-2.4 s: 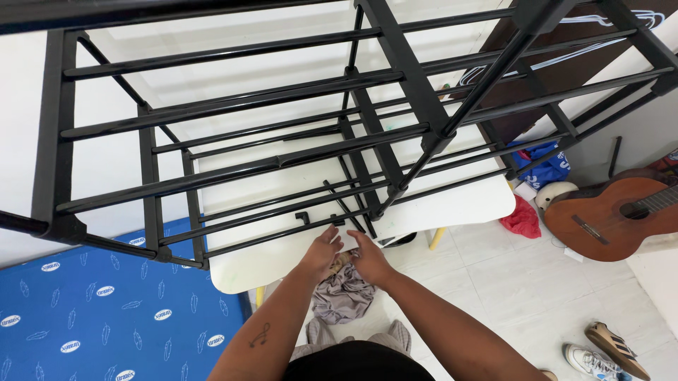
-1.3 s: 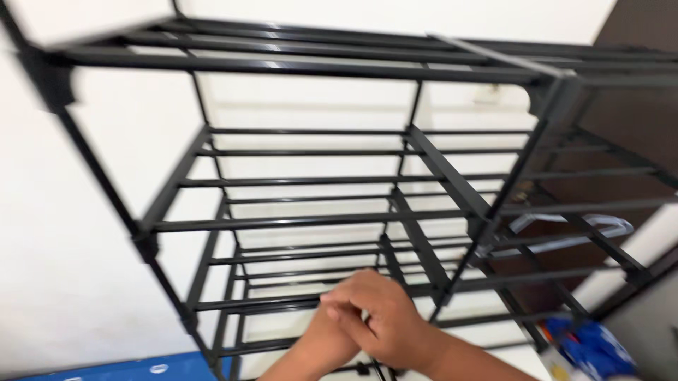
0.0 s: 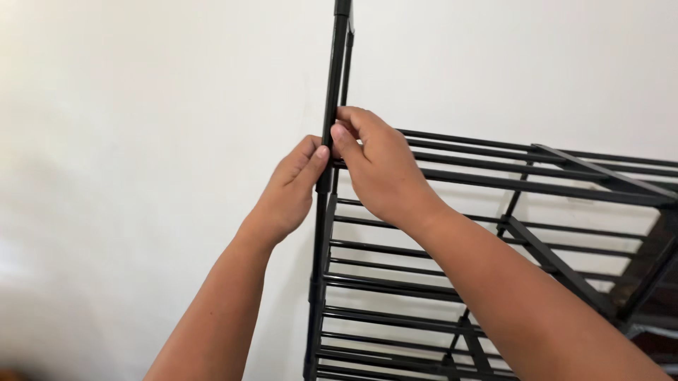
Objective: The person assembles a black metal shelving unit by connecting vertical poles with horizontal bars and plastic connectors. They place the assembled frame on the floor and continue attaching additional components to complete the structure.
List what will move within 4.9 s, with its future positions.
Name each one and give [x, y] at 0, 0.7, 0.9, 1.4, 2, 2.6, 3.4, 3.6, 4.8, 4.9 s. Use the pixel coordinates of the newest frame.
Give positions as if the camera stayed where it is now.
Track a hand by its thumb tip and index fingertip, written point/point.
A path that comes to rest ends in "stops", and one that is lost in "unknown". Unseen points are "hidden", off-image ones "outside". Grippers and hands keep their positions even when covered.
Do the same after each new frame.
long black tube: [350, 13] [327, 0] outside outside outside outside outside outside outside outside
short black tube: [335, 79] [320, 68] [332, 59] [341, 54] [328, 54] [313, 58] [405, 70] [395, 63] [359, 87] [359, 87]
left hand: [322, 144]/[339, 155] [343, 112]/[365, 98] [326, 108]/[360, 112] [363, 91]/[359, 95] [365, 87]/[357, 89] [362, 89]/[355, 92] [348, 53]/[358, 72] [344, 45]/[354, 66] [348, 113]/[349, 113] [347, 107]/[352, 108]
right hand: [334, 126]/[331, 121] [358, 41]/[334, 66] [370, 49]/[345, 64] [366, 67]/[351, 74] [342, 85]/[339, 96] [331, 87]/[326, 99] [335, 135]/[314, 121] [331, 128]/[319, 130] [358, 91]/[374, 82] [353, 83]/[371, 77]

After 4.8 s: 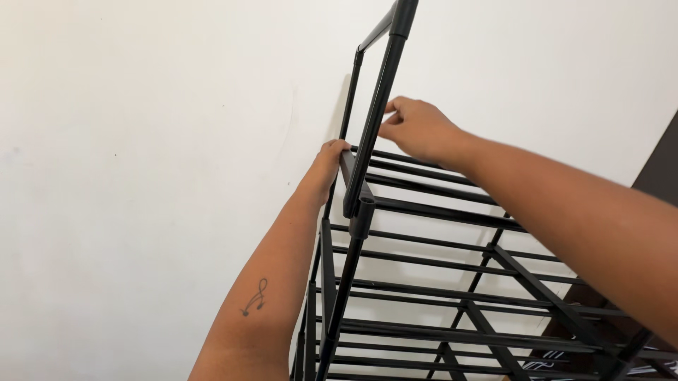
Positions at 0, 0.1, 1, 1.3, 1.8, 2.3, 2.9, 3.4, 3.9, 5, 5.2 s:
long black tube: [378, 31] [378, 31] hidden hidden hidden hidden [386, 44] [444, 50] [457, 53] [345, 41] [328, 39]
short black tube: [374, 122] [374, 122] [439, 145] [469, 153] [489, 147] [479, 152] [490, 156] [493, 164] [490, 177] [306, 129] [258, 141]
black plastic elbow connector: [404, 16] [404, 16] hidden hidden hidden hidden hidden [545, 54] [546, 57] [379, 50] [298, 41]
left hand: [347, 145]/[342, 144] [346, 139]/[346, 139] [371, 132]/[365, 126] [374, 135]/[374, 131] [373, 138]/[369, 134] [372, 135]/[369, 136] [371, 147]/[367, 144] [373, 161]/[369, 157] [375, 164]/[368, 157] [383, 55]/[370, 35] [296, 11]/[286, 20]
right hand: [376, 127]/[385, 116] [367, 118]/[378, 110] [349, 73]/[354, 78] [357, 58]/[366, 77] [365, 50]/[369, 76] [351, 77]/[352, 87] [345, 100]/[364, 93] [348, 104]/[362, 104] [350, 113]/[372, 106] [338, 132]/[338, 142] [337, 136]/[337, 147]

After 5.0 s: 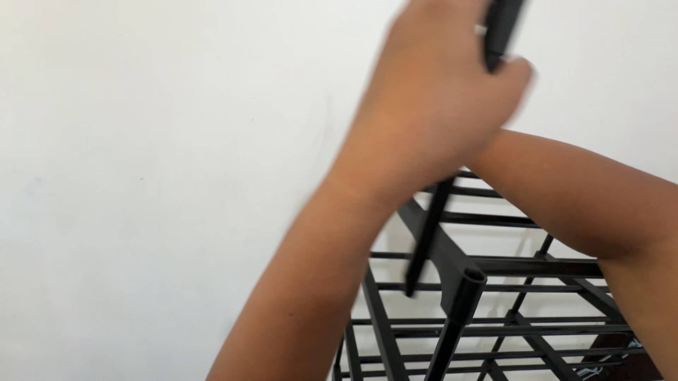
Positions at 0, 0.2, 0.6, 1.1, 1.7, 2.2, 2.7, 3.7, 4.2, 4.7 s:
black metal shelving rack: [493, 302] [493, 302] [493, 302] [493, 302] [493, 302] [493, 302] [493, 302] [493, 302] [593, 306] [604, 331]
long black tube: [402, 17] [381, 15] [281, 29] [275, 24] outside outside [253, 8] outside stops
short black tube: [440, 201] [308, 175] [161, 108] [148, 111] [79, 67] [93, 91] [108, 103] hidden hidden hidden
black plastic elbow connector: [498, 37] [359, 23] [154, 2] outside outside outside outside hidden hidden hidden
left hand: [531, 50]/[500, 14] outside [255, 52]/outside [390, 124]/[399, 137] [395, 61]/[399, 94] [396, 77]/[392, 109] [400, 87]/[396, 117] [411, 154]/[359, 99] [429, 137]/[381, 123] [424, 150]/[424, 141]
right hand: [377, 132]/[373, 142] [375, 136]/[371, 147] [374, 100]/[365, 116] [401, 58]/[385, 76] [376, 150]/[395, 176] [369, 168]/[379, 185] [375, 175]/[379, 190] [531, 162]/[544, 141] outside outside

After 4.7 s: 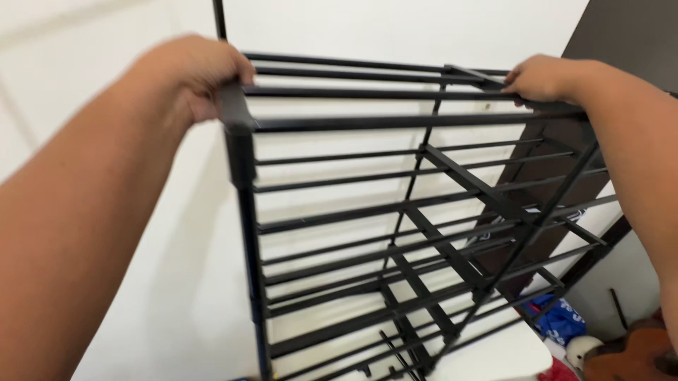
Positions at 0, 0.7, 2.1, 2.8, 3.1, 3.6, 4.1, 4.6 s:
black metal shelving rack: [424, 212] [468, 317] outside outside outside outside outside outside
left hand: [251, 77]/[249, 68] [227, 150]/[227, 135] outside outside outside outside outside outside
right hand: [506, 90]/[506, 87] [583, 76]/[579, 87] outside outside outside outside outside outside

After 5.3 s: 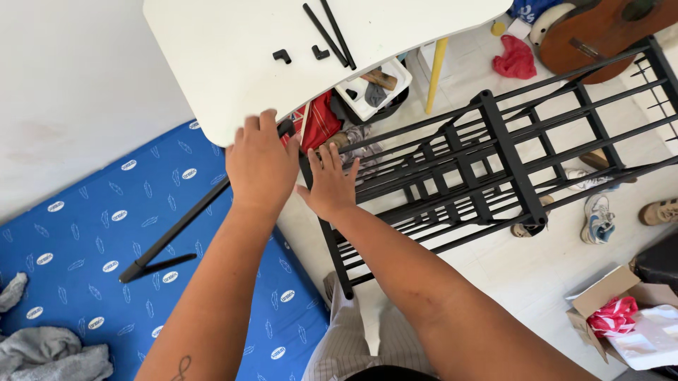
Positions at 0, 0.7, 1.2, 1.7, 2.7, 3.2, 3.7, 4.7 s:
long black tube: [201, 206] [209, 222] [278, 198] [290, 202] [206, 232] [289, 164] [288, 174] [128, 64]
short black tube: [169, 264] [168, 276] hidden hidden hidden hidden hidden [243, 243]
black plastic elbow connector: [132, 272] [126, 292] [151, 315] [146, 311] [133, 300] hidden hidden [121, 247]
left hand: [297, 136]/[272, 112] [320, 192]/[339, 176] [338, 203]/[356, 167] [324, 223]/[368, 188] [293, 163]/[281, 166] [300, 166]/[291, 171] [306, 175]/[289, 204] outside
right hand: [298, 190]/[313, 150] [300, 187]/[314, 164] [303, 189]/[318, 172] [306, 187]/[321, 175] [307, 157]/[300, 144] [291, 144]/[297, 166] [293, 155]/[306, 171] [254, 123]/[243, 126]

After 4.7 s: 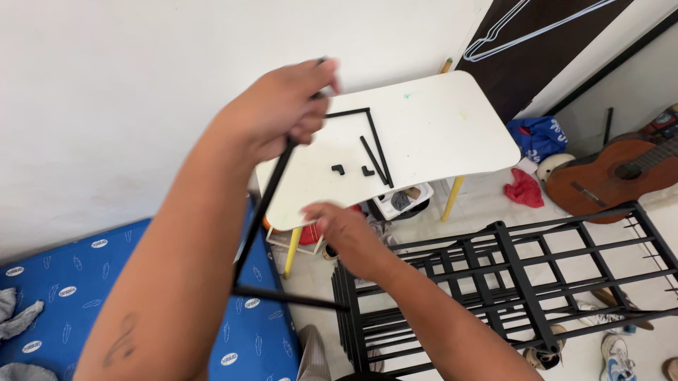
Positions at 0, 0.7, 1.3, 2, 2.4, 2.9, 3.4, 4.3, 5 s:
long black tube: [273, 185] [399, 156] [377, 181] [371, 156] [375, 149] [387, 147] stops
short black tube: [295, 300] [459, 269] [473, 276] hidden hidden [443, 203] [437, 200] [388, 188] [380, 209]
black plastic elbow connector: [237, 288] [389, 241] [401, 244] [416, 189] [389, 175] [401, 165] [398, 164] [347, 189] [331, 190]
left hand: [331, 67]/[331, 94] [398, 160]/[409, 176] [375, 173]/[385, 186] [376, 153]/[380, 157] [379, 160]/[378, 168] [351, 173]/[347, 174] [347, 180]/[343, 182] [350, 190]/[349, 187] [334, 189]/[329, 188]
right hand: [324, 220]/[308, 216] [379, 245]/[389, 257] [392, 254]/[404, 267] [395, 201]/[411, 208] [380, 188]/[391, 189] [399, 176]/[407, 177] [391, 171]/[404, 172] [350, 194]/[354, 203] [379, 178]/[374, 186]

